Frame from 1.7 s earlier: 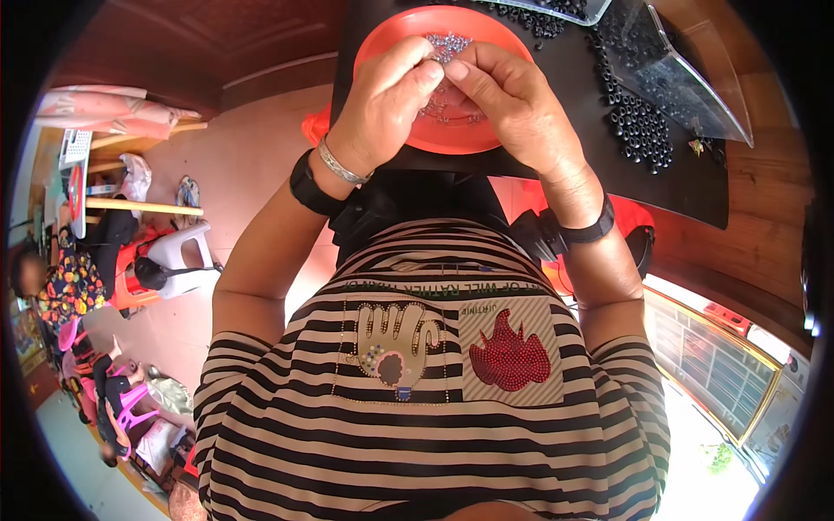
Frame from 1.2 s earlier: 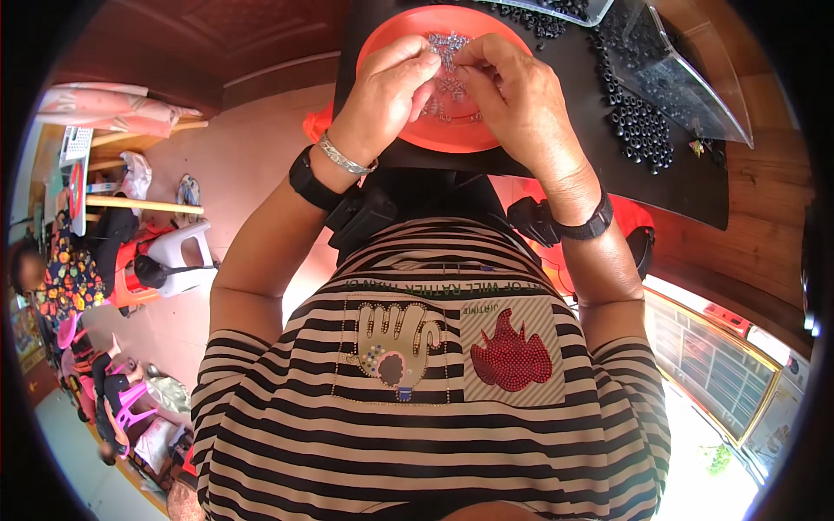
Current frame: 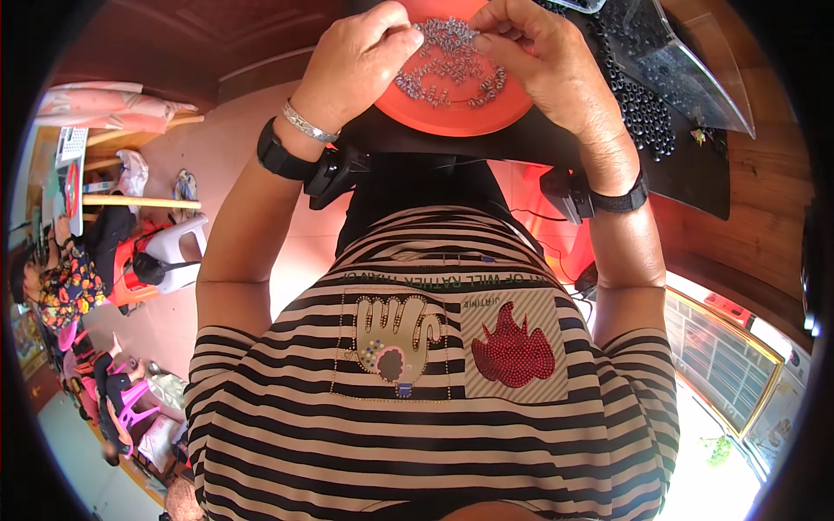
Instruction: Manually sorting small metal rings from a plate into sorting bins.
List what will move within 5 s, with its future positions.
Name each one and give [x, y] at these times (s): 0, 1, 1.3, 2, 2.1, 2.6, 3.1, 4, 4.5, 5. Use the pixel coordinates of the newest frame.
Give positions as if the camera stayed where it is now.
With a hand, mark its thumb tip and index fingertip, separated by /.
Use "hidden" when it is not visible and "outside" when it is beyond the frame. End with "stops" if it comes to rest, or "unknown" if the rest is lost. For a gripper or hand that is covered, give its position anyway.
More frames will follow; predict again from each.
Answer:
small cluster of silver metal rings: hidden [454, 64] [453, 71] [446, 58] [447, 61] [451, 54] [448, 46] [406, 37] [455, 45] hidden
left hand: [421, 19]/[401, 36] [447, 69]/[442, 81] [451, 66]/[451, 84] [442, 64]/[439, 76] [438, 59]/[437, 77] [453, 65]/[452, 40] [443, 49]/[434, 72] [392, 26]/[382, 49] [456, 64]/[441, 59] [420, 54]/[403, 63]
right hand: [482, 45]/[479, 29] [469, 69]/[467, 52] [462, 71]/[461, 63] [454, 68]/[454, 71] [455, 70]/[457, 64] [464, 52]/[460, 65] [454, 52]/[451, 60] [470, 52]/[474, 52] [456, 51]/[446, 69] [487, 90]/[479, 79]

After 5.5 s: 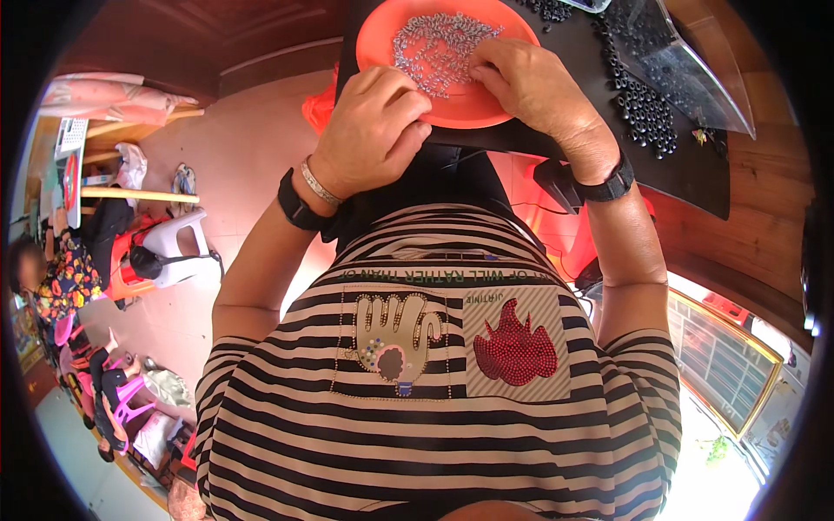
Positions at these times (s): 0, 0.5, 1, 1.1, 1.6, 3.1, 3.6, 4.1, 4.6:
small cluster of silver metal rings: hidden hidden [436, 62] [436, 60] [435, 47] hidden [433, 46] [449, 42] [437, 44]
left hand: [423, 125]/[422, 110] [392, 98]/[392, 96] [429, 64]/[426, 69] [424, 63]/[422, 67] [437, 56]/[432, 55] [432, 51]/[435, 70] [436, 58]/[428, 56] [409, 42]/[400, 67] [437, 58]/[429, 54]
right hand: [477, 71]/[480, 63] [461, 74]/[463, 61] [442, 72]/[440, 48] [450, 60]/[448, 44] [436, 43]/[431, 62] [445, 61]/[442, 42] [437, 51]/[441, 54] [463, 34]/[446, 48] [438, 50]/[435, 66]

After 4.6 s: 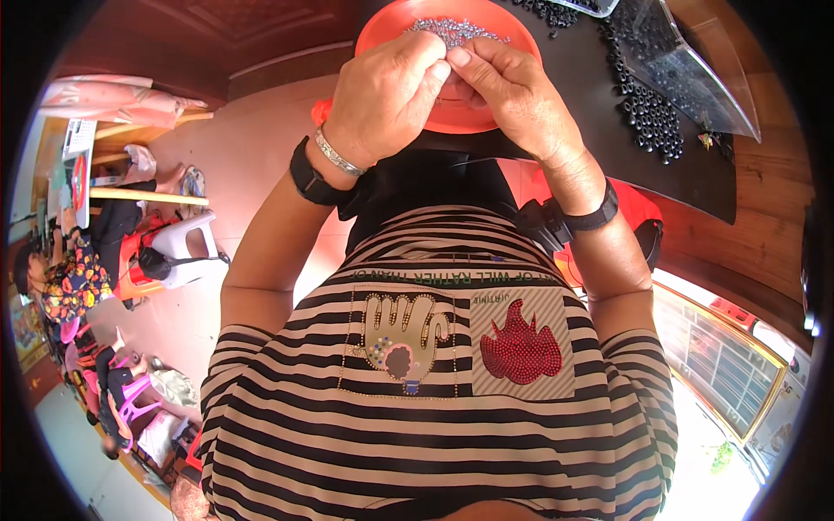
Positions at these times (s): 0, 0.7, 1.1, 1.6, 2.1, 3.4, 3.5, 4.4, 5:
left hand: [449, 65]/[440, 61] [406, 56]/[398, 58] [407, 72]/[404, 68] [402, 68]/[397, 63] [425, 58]/[425, 56] [424, 47]/[428, 64] [420, 45]/[424, 67] [441, 48]/[441, 71] [418, 44]/[417, 60]
right hand: [449, 57]/[446, 73] [475, 45]/[468, 24] [492, 88]/[481, 76] [503, 83]/[497, 75] [482, 72]/[482, 60] [453, 59]/[447, 55] [456, 56]/[450, 49] [455, 55]/[453, 57] [453, 58]/[445, 37]

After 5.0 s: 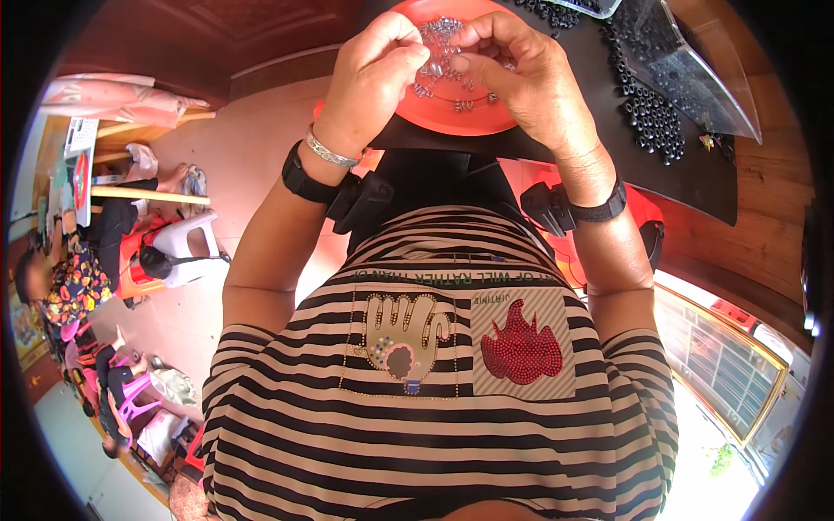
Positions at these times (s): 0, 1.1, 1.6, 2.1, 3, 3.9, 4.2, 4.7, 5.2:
small cluster of silver metal rings: [443, 49] [460, 62] [452, 51] [446, 55] [445, 57] [451, 59] [450, 56] [458, 49] [446, 63]
left hand: [418, 44]/[418, 60] [449, 69]/[441, 67] [451, 61]/[443, 57] [429, 49]/[433, 63] [414, 46]/[414, 61] [443, 58]/[439, 68] [436, 45]/[445, 67] [452, 62]/[442, 52] [435, 59]/[426, 77]
right hand: [453, 58]/[446, 36] [469, 69]/[471, 52] [463, 47]/[459, 55] [459, 63]/[455, 55] [456, 59]/[456, 49] [454, 68]/[447, 77] [460, 62]/[459, 59] [473, 44]/[458, 61] [453, 62]/[442, 65]

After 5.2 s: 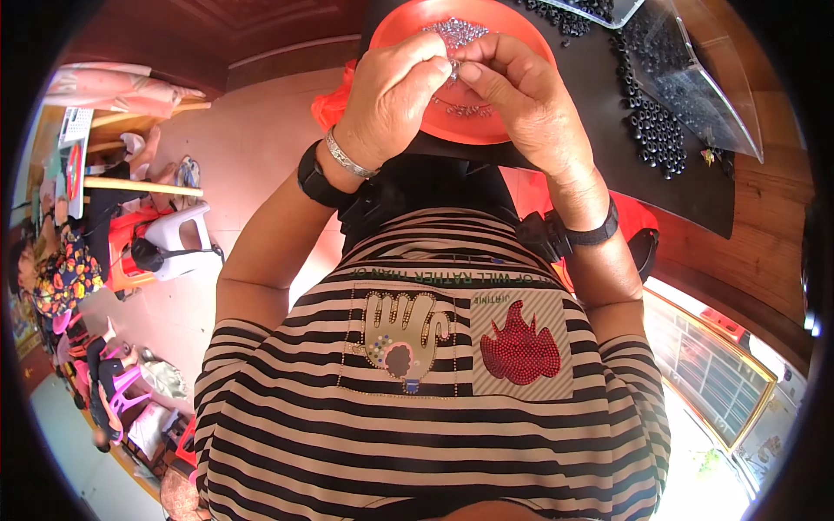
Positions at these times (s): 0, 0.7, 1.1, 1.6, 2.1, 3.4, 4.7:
small cluster of silver metal rings: [455, 68] [454, 63] [459, 62] [454, 64] [460, 64] [466, 56] hidden
left hand: [444, 63]/[433, 81] [439, 56]/[440, 67] [442, 60]/[447, 58] [437, 58]/[434, 73] [434, 59]/[431, 60] [455, 55]/[454, 68] [382, 82]/[398, 78]
right hand: [463, 67]/[450, 69] [470, 66]/[466, 61] [489, 50]/[476, 51] [464, 69]/[459, 68] [469, 69]/[467, 56] [475, 63]/[472, 48] [500, 106]/[491, 93]

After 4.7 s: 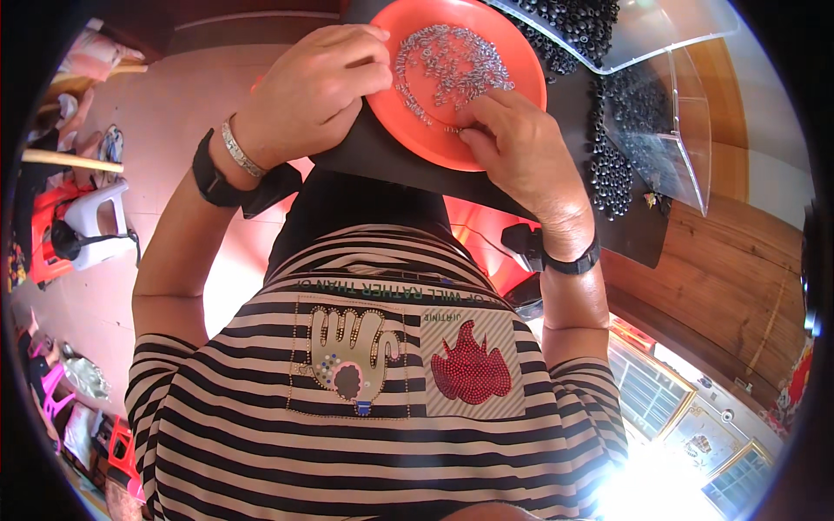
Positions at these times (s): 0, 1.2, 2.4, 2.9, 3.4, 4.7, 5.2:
small cluster of silver metal rings: hidden [471, 44] [475, 53] [477, 49] [476, 45] [435, 44] [460, 49]
left hand: [357, 85]/[376, 85] [464, 30]/[456, 59] [459, 48]/[459, 49] [471, 54]/[472, 42] [471, 49]/[466, 40] [413, 50]/[418, 36] [463, 32]/[471, 1]
right hand: [473, 134]/[468, 118] [479, 61]/[482, 27] [473, 65]/[465, 46] [481, 57]/[454, 52] [487, 48]/[459, 61] [457, 55]/[449, 35] [461, 64]/[456, 50]

